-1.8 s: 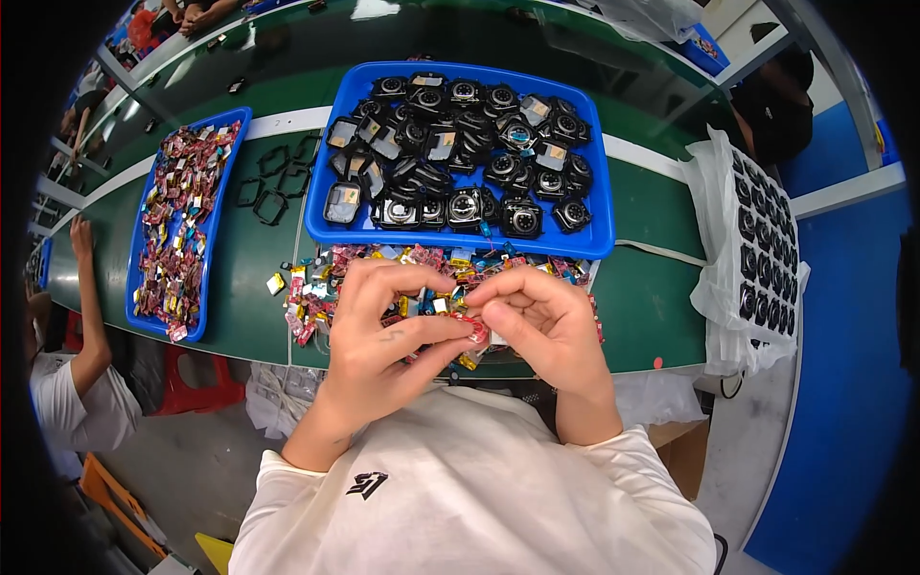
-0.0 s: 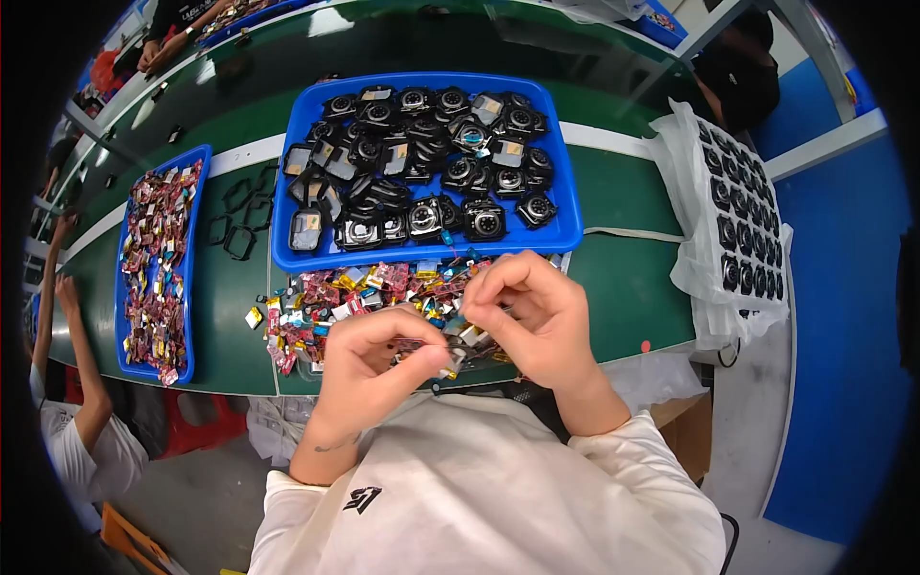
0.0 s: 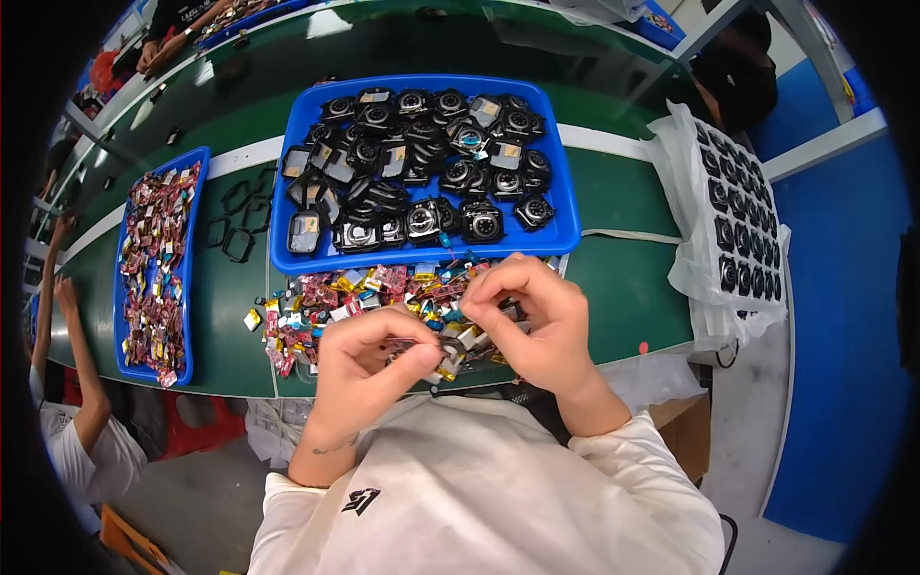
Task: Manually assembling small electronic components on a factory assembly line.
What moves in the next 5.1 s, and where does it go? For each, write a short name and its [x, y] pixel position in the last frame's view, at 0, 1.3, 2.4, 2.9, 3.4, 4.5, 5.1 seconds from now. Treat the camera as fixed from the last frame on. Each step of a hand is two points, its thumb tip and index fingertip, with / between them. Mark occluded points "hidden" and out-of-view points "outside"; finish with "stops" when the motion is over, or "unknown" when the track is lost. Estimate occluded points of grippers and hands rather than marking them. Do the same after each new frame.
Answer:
red circuit board with battery: [425, 349] [411, 328] [438, 311] [452, 331] [473, 317] [450, 67] hidden
black watch case: hidden [474, 300] [472, 301] [479, 308] [480, 302] [416, 70] [416, 70]
left hand: [438, 351]/[438, 347] [442, 320]/[439, 313] [428, 325]/[422, 309] [444, 337]/[442, 324] [457, 311]/[445, 297] [428, 171]/[420, 159] [379, 304]/[373, 286]
right hand: [472, 317]/[477, 303] [468, 311]/[450, 277] [473, 297]/[462, 272] [472, 311]/[467, 295] [475, 312]/[486, 284] [521, 261]/[517, 248] [466, 291]/[464, 273]

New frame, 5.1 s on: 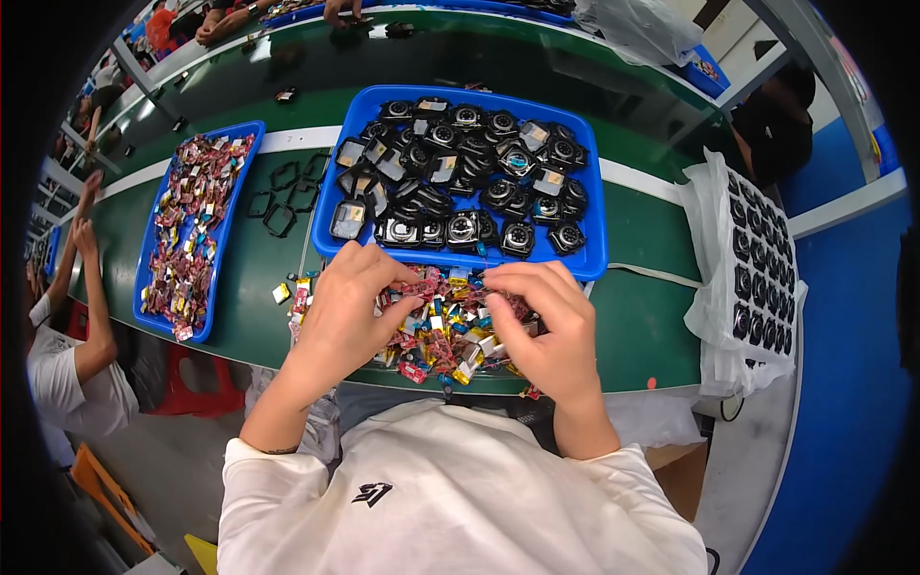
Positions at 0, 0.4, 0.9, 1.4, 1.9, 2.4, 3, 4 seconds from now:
red circuit board with battery: [417, 289] [438, 324] [443, 328] [452, 339] [431, 337] [440, 351] [430, 347] [428, 303]
black watch case: [566, 237] [566, 237] [566, 237] [566, 237] [566, 237] [566, 237] [571, 235] [483, 293]
left hand: [410, 299]/[408, 281] [418, 331]/[414, 316] [429, 327]/[421, 308] [449, 344]/[443, 325] [454, 340]/[457, 334] [458, 349]/[462, 342] [440, 347]/[438, 339] [466, 296]/[466, 288]
right hand: [496, 299]/[497, 282] [455, 326]/[452, 309] [461, 336]/[464, 325] [483, 325]/[479, 309] [493, 336]/[491, 318] [503, 319]/[512, 309] [572, 238]/[576, 212] [485, 302]/[485, 269]

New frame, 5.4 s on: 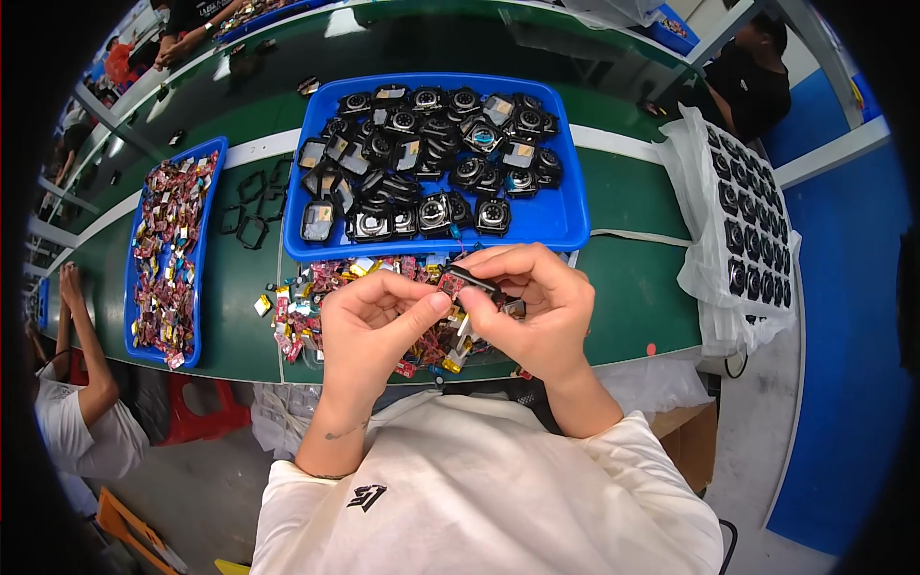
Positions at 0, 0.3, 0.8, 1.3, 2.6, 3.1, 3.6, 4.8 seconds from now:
red circuit board with battery: [450, 287] [467, 289] [478, 53] [485, 68] hidden hidden hidden hidden
black watch case: [473, 280] [493, 282] [473, 46] [451, 68] stops
red circuit board with battery: hidden hidden hidden hidden [440, 317] [438, 325] [427, 330] [419, 352]
black watch case: [492, 216] [492, 216] [492, 216] [492, 216] [492, 216] [492, 216] [492, 216] [523, 211]
left hand: [440, 299]/[436, 292] [473, 292]/[461, 269] [476, 45]/[462, 53] [470, 55]/[449, 63] [422, 332]/[421, 314] [436, 338]/[424, 327] [435, 340]/[430, 320] [436, 371]/[438, 351]
right hand: [464, 293]/[476, 270] [484, 290]/[496, 268] [547, 254]/[561, 243] [563, 243]/[556, 234] [457, 311]/[452, 293] [443, 323]/[446, 277] [462, 314]/[461, 300] [525, 225]/[507, 195]

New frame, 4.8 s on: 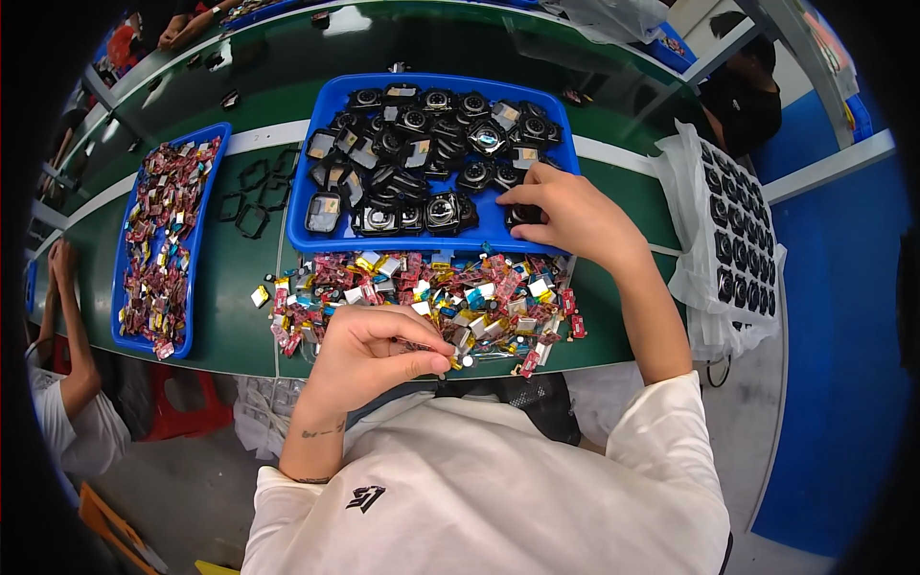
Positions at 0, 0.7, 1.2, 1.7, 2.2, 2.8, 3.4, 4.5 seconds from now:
red circuit board with battery: [424, 346] [431, 277] [432, 278] [467, 280] [473, 287] hidden hidden [578, 120]
black watch case: [523, 214] [479, 277] [480, 277] [492, 275] [489, 284] [633, 121] [640, 90] [576, 118]
left hand: [440, 365]/[443, 345] [461, 278]/[429, 254] [457, 268]/[427, 262] [448, 292]/[444, 278] [464, 294]/[427, 295] [303, 438]/[319, 452] [369, 356]/[367, 341] [249, 306]/[241, 291]
right hand: [525, 228]/[509, 198] [478, 292]/[470, 240] [478, 279]/[472, 246] [489, 270]/[492, 248] [483, 293]/[493, 275] [637, 115]/[636, 117] [627, 91]/[642, 78] [550, 259]/[545, 257]

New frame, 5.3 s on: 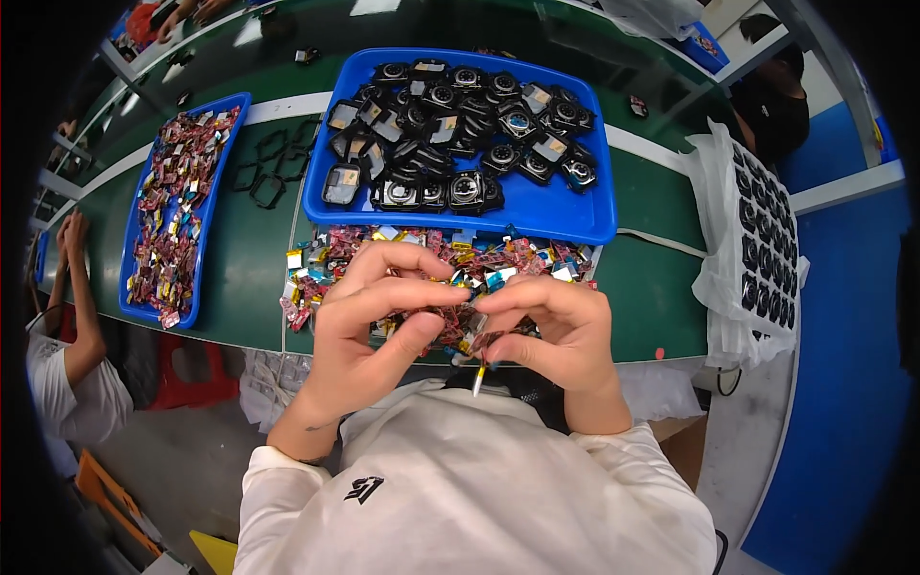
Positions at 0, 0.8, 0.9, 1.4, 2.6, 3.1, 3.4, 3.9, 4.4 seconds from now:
red circuit board with battery: [463, 319] [450, 313] [452, 315] [444, 325] [423, 306] [416, 310] [397, 299] [409, 295] [411, 288]
black watch case: [467, 190] [467, 190] [467, 190] [467, 190] [467, 190] [459, 210] [512, 247] [464, 278] [466, 278]
left hand: [443, 320]/[456, 298] [431, 309]/[425, 304] [430, 308]/[420, 287] [454, 329]/[447, 313] [435, 308]/[439, 299] [441, 314]/[444, 308] [435, 299]/[433, 292] [446, 276]/[447, 274] [450, 271]/[452, 270]
right hand: [487, 349]/[487, 324] [475, 313]/[478, 304] [472, 320]/[472, 305] [489, 314]/[489, 301] [475, 223]/[467, 180] [471, 238]/[455, 199] [513, 253]/[497, 198] [464, 284]/[455, 245] [468, 284]/[460, 243]

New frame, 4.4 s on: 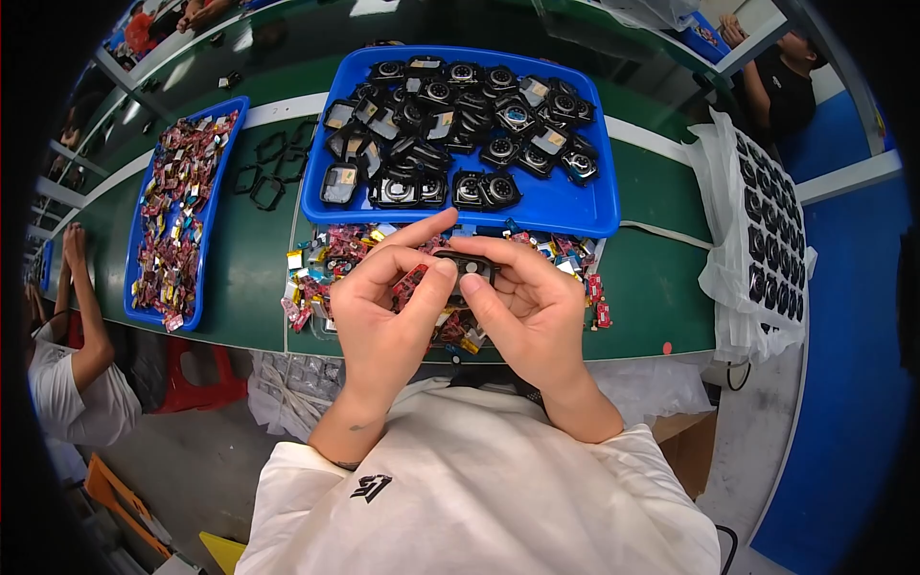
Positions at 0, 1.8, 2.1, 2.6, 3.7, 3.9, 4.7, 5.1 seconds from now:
red circuit board with battery: [410, 285] [479, 307] [486, 299] [601, 79] [616, 80] stops
black watch case: [464, 273] [504, 304] [504, 293] [595, 75] [613, 78] stops
red circuit board with battery: hidden hidden hidden hidden hidden hidden [386, 286] [453, 315]
left hand: [449, 267]/[450, 266] [467, 320]/[458, 308] [476, 309]/[447, 305] [405, 304]/[377, 307] [254, 279]/[257, 270] [275, 292]/[275, 272] [374, 288]/[346, 227] [439, 327]/[444, 283]
right hand: [467, 279]/[458, 238] [480, 316]/[499, 290] [504, 312]/[508, 275] [602, 83]/[595, 73] [657, 91]/[653, 86] [628, 103]/[616, 103] [452, 331]/[452, 295] [457, 327]/[454, 302]

